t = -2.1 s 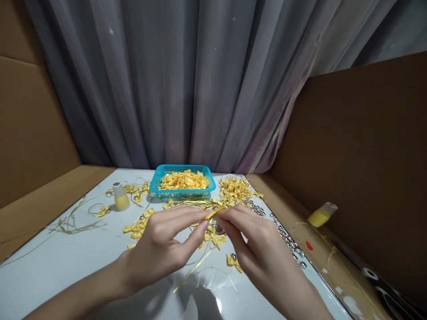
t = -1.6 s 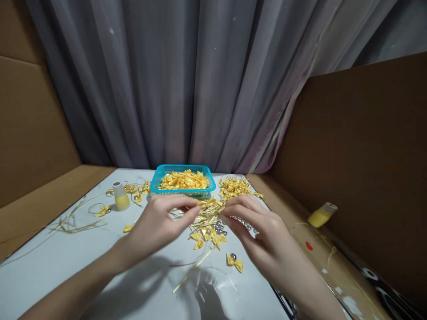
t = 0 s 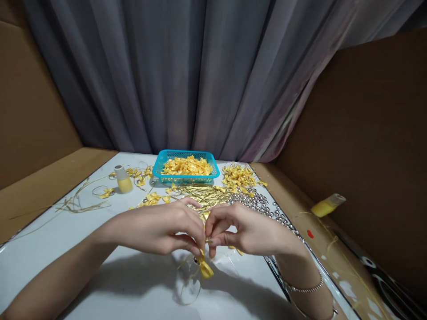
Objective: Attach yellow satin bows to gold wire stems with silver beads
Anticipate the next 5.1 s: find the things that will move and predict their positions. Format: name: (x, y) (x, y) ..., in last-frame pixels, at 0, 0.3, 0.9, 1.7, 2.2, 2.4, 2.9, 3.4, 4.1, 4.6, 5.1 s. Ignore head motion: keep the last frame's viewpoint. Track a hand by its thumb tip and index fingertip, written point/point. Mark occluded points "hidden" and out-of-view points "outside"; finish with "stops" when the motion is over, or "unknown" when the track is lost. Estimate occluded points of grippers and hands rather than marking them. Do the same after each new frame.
yellow satin bow with silver bead: (204, 265) (205, 265) (206, 263) (203, 250) (217, 267) (238, 244) (228, 205) (204, 221) (168, 308) stops
gold wire twist tie: (207, 240) (207, 239) (206, 237) (220, 215) (253, 164) (253, 174) (242, 169) (220, 201) (198, 265) (195, 269) (194, 270)
left hand: (202, 252)/(208, 273) (203, 254)/(215, 272) (200, 252)/(206, 265) (198, 239)/(203, 247) (217, 257)/(220, 263) (229, 240)/(237, 241) (215, 204)/(221, 200) (198, 208)/(201, 214) (181, 291)/(178, 318) (179, 294)/(169, 314) (180, 290)/(171, 310)
right hand: (208, 242)/(206, 244) (211, 242)/(208, 238) (207, 238)/(209, 246) (223, 211)/(224, 224) (256, 176)/(255, 166) (261, 173)/(265, 164) (243, 176)/(245, 168) (227, 205)/(223, 201) (206, 266)/(207, 277) (202, 270)/(200, 281) (201, 276)/(198, 283)

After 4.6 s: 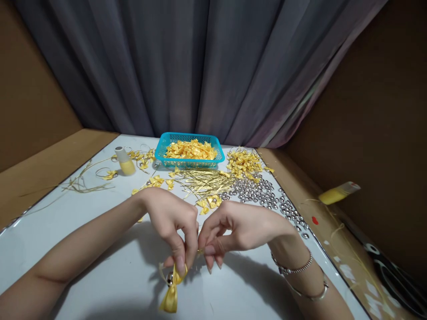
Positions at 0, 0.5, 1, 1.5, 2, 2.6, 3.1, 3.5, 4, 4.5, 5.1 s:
yellow satin bow with silver bead: (172, 288) (173, 287) (173, 279) (194, 266) (200, 256) (205, 167) (221, 185) stops
gold wire twist tie: (199, 252) (199, 252) (200, 246) (203, 232) (206, 228) (210, 228) hidden hidden hidden hidden hidden
left hand: (184, 274)/(174, 293) (184, 270)/(176, 289) (182, 259)/(179, 285) (194, 251)/(200, 266) (204, 244)/(205, 259) (199, 168)/(200, 172) (215, 188)/(221, 191) (215, 193)/(224, 191) (216, 198)/(226, 193) (214, 197)/(223, 193) (217, 195)/(225, 196)
right hand: (207, 253)/(205, 263) (206, 259)/(204, 265) (215, 248)/(210, 257) (214, 236)/(201, 244) (213, 230)/(200, 238) (224, 220)/(219, 237) (233, 191)/(224, 196) (236, 188)/(228, 200) (236, 188)/(226, 195) (234, 188)/(226, 197) (232, 190)/(224, 197)

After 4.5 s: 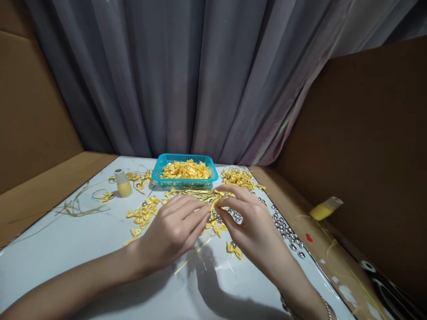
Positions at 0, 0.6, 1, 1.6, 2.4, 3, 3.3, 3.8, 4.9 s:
yellow satin bow with silver bead: (213, 205) (213, 206) (212, 208) (211, 211) (209, 207) (209, 208) (210, 216) (211, 216) (183, 222)
left hand: (205, 215)/(213, 211) (207, 213)/(215, 214) (210, 216)/(214, 215) (209, 211)/(213, 218) (207, 209)/(207, 214) (205, 212)/(206, 218) (204, 217)/(211, 224) (207, 212)/(207, 219) (188, 227)/(177, 219)
right hand: (222, 206)/(215, 215) (221, 208)/(214, 215) (222, 209)/(214, 219) (220, 210)/(215, 218) (220, 212)/(206, 215) (215, 209)/(215, 207) (212, 219)/(214, 213) (213, 220)/(213, 213) (202, 224)/(206, 217)

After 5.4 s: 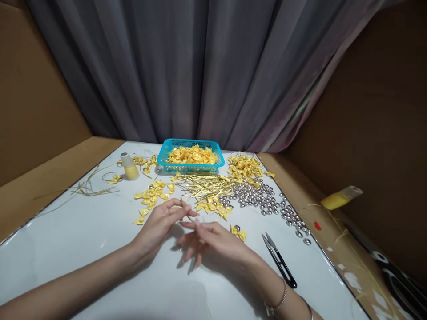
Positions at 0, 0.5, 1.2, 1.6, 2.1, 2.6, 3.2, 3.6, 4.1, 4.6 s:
gold wire twist tie: (191, 220) (204, 202) (202, 221) (199, 238) (200, 242) (199, 241) (200, 239) (200, 241) stops
left hand: (192, 206)/(187, 210) (196, 197)/(194, 198) (199, 224)/(197, 231) (197, 234)/(198, 230) (197, 244)/(196, 244) (197, 246)/(194, 246) (200, 238)/(195, 249) (198, 242)/(197, 247) (197, 245)/(198, 249) (197, 243)/(199, 245)
right hand: (195, 219)/(181, 242) (214, 206)/(212, 202) (207, 220)/(206, 227) (207, 236)/(205, 241) (205, 247)/(201, 252) (202, 246)/(201, 253) (203, 239)/(202, 247) (202, 242)/(202, 247) (202, 242)/(201, 251) (201, 244)/(205, 254)

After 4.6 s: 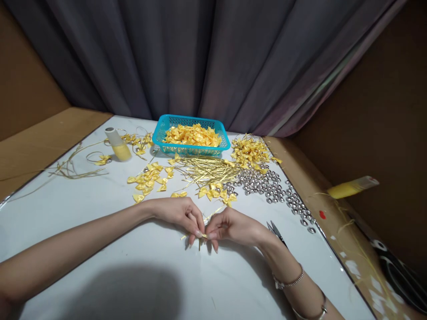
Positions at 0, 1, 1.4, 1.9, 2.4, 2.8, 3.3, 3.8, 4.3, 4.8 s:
left hand: (201, 237)/(203, 238) (202, 238)/(200, 241) (203, 236)/(201, 238) (204, 232)/(203, 239) (204, 235)/(199, 242) stops
right hand: (206, 238)/(209, 247) (206, 238)/(206, 239) (205, 235)/(205, 242) (206, 231)/(206, 240) (207, 235)/(203, 242) (210, 240)/(205, 248) (209, 240)/(204, 248) (203, 242)/(205, 249) (206, 243)/(205, 246) (206, 239)/(203, 245)

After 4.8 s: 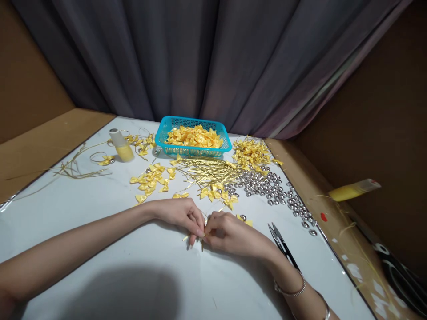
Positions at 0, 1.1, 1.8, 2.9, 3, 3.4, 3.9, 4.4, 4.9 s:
gold wire twist tie: (204, 236) (203, 228) (204, 229) (203, 223) (204, 219) (205, 216) (205, 217) (205, 213) (206, 213)
left hand: (203, 237)/(199, 243) (198, 233)/(202, 235) (199, 230)/(198, 240) (204, 225)/(199, 235) (204, 220)/(200, 229) (205, 215)/(201, 224) (205, 216)/(203, 223) (176, 190)/(176, 190) (184, 204)/(181, 203)
right hand: (208, 239)/(204, 246) (209, 226)/(206, 238) (207, 226)/(207, 241) (207, 223)/(203, 233) (208, 218)/(203, 229) (209, 215)/(203, 222) (210, 215)/(204, 224) (213, 211)/(209, 220) (215, 211)/(210, 220)

